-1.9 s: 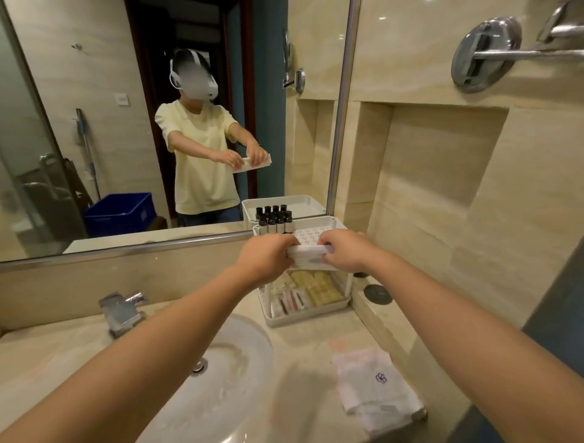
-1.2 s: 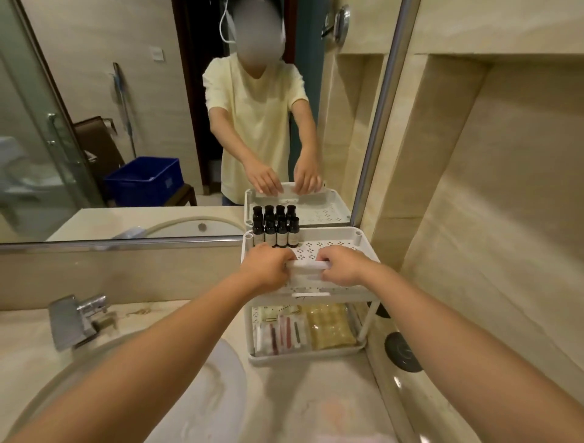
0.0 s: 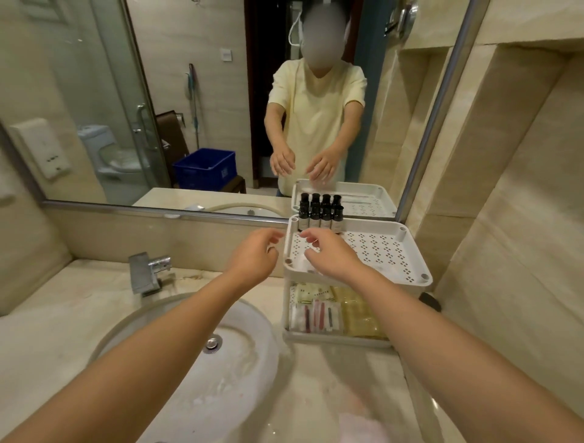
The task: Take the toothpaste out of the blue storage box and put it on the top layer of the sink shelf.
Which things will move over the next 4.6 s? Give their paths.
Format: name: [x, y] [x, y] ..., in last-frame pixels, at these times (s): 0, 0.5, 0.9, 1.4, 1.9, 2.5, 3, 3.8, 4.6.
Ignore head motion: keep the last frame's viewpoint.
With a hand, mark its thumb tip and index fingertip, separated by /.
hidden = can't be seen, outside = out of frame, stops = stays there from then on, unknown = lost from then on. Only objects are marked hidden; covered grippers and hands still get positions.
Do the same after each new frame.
left hand: [272, 246]/[283, 230] [99, 332]/[110, 303] outside unknown
right hand: [309, 249]/[300, 231] [154, 331]/[148, 296] outside unknown

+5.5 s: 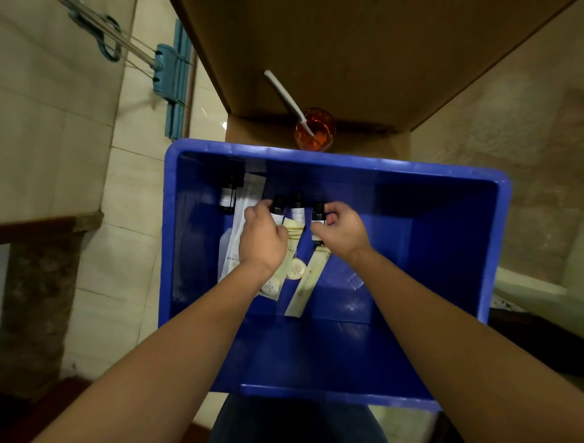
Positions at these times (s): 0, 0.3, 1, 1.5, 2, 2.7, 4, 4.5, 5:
small dark bottle with white label: [277, 215] [287, 229] [441, 363] outside hidden hidden hidden hidden outside
small dark bottle with white label: [318, 225] [329, 240] outside outside hidden hidden hidden hidden outside
left hand: [279, 224]/[269, 201] [291, 242]/[280, 214] [472, 423]/[457, 349] outside unknown
right hand: [314, 223]/[322, 209] [326, 242]/[328, 228] outside unknown

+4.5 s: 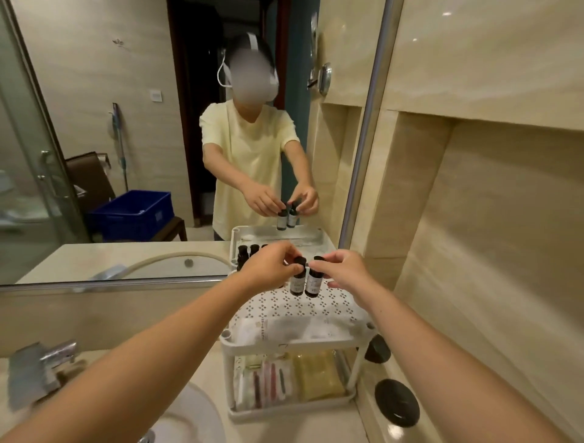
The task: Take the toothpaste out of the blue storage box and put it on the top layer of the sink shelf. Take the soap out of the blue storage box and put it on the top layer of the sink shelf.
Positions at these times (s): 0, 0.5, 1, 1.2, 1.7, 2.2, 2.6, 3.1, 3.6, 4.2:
small dark bottle with white label: [297, 277] [292, 273] [292, 271] [290, 271] [283, 275] [283, 275] [283, 275] hidden hidden hidden
small dark bottle with white label: [314, 278] [304, 271] [303, 271] [301, 271] [294, 274] [294, 274] [294, 274] hidden hidden hidden
left hand: [303, 264]/[300, 259] [293, 262]/[294, 257] [292, 257]/[295, 248] [290, 256]/[296, 244] [275, 263]/[274, 248] [132, 328]/[125, 305] outside unknown
right hand: [308, 261]/[317, 260] [298, 261]/[304, 258] [298, 264]/[302, 258] [298, 264]/[302, 256] [289, 270]/[294, 260] [155, 328]/[162, 308] outside unknown

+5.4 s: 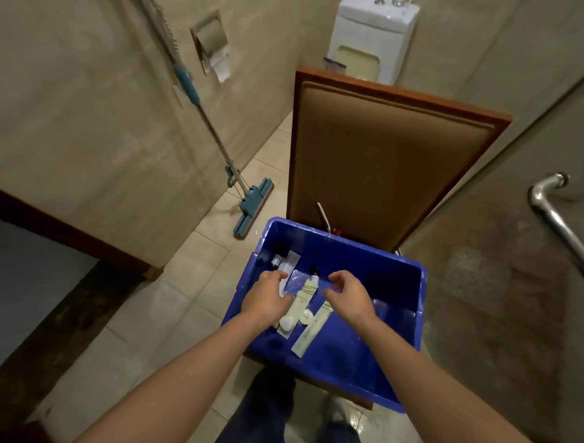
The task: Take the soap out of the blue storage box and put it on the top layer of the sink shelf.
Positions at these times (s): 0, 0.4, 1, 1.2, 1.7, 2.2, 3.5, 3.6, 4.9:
small dark bottle with white label: [276, 261] [276, 261] [276, 261] [279, 260] [284, 257] [296, 264] [398, 316] [420, 329] hidden
small dark bottle with white label: [314, 276] [314, 276] [314, 276] [312, 274] [312, 276] [323, 277] [433, 369] [457, 394] hidden
left hand: [291, 290]/[286, 270] [289, 275]/[285, 260] [289, 271]/[279, 253] [288, 269]/[278, 253] [286, 266]/[285, 253] [295, 270]/[292, 252] [420, 311]/[416, 314] [439, 324]/[438, 334] unknown
right hand: [326, 290]/[329, 276] [314, 278]/[320, 271] [311, 272]/[319, 269] [310, 270]/[318, 268] [310, 275]/[315, 277] [320, 278]/[323, 275] [435, 331]/[423, 338] [467, 354]/[451, 366] unknown

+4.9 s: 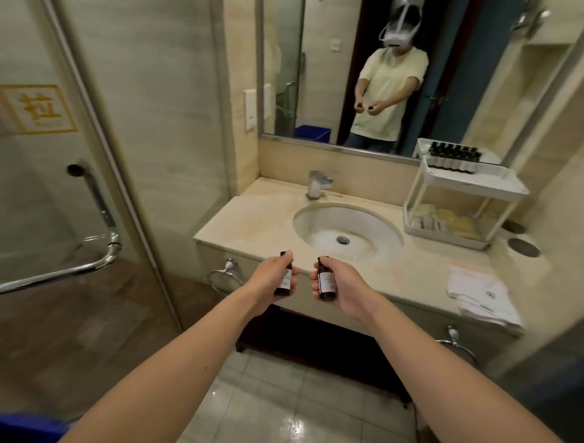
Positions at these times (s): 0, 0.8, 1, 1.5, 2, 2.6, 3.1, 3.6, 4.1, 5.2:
small dark bottle with white label: [285, 275] [406, 216] [423, 196] [462, 163] [487, 150] [483, 158] [481, 162] [480, 162] [480, 162] hidden
small dark bottle with white label: [326, 279] [431, 223] [450, 202] [484, 166] [503, 155] [494, 159] [491, 161] [490, 162] [490, 162] hidden
left hand: [290, 253]/[295, 265] [417, 203]/[416, 210] [433, 185]/[434, 189] [470, 154]/[470, 155] [493, 145]/[490, 145] [486, 153]/[489, 150] [485, 153]/[488, 148] [479, 146]/[481, 138] [432, 150]/[428, 140] [239, 265]/[228, 256]
right hand: [319, 260]/[315, 268] [426, 207]/[426, 212] [445, 186]/[448, 191] [483, 157]/[486, 157] [498, 151]/[500, 150] [490, 159]/[492, 156] [490, 159]/[490, 154] [499, 148]/[501, 141] [450, 149]/[448, 143] [257, 251]/[250, 244]

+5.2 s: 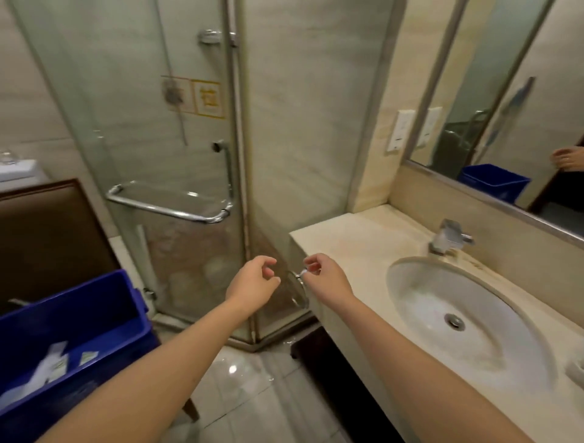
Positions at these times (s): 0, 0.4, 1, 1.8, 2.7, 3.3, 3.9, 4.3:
long white toothpaste packet: [44, 370] [44, 370] [44, 370] [44, 370] [44, 370] [44, 370] [44, 378] [47, 354]
left hand: [278, 276]/[275, 262] [192, 286]/[183, 274] [93, 303]/[76, 296] [6, 344]/outside [1, 376]/outside [26, 383]/[17, 386] [27, 397]/[28, 389] [18, 375]/[24, 369]
right hand: [302, 273]/[302, 263] [217, 276]/[214, 265] [121, 280]/[112, 271] [49, 310]/[43, 303] [43, 342]/[46, 338] [41, 356]/[39, 354] [50, 369]/[44, 375] [53, 346]/[50, 351]

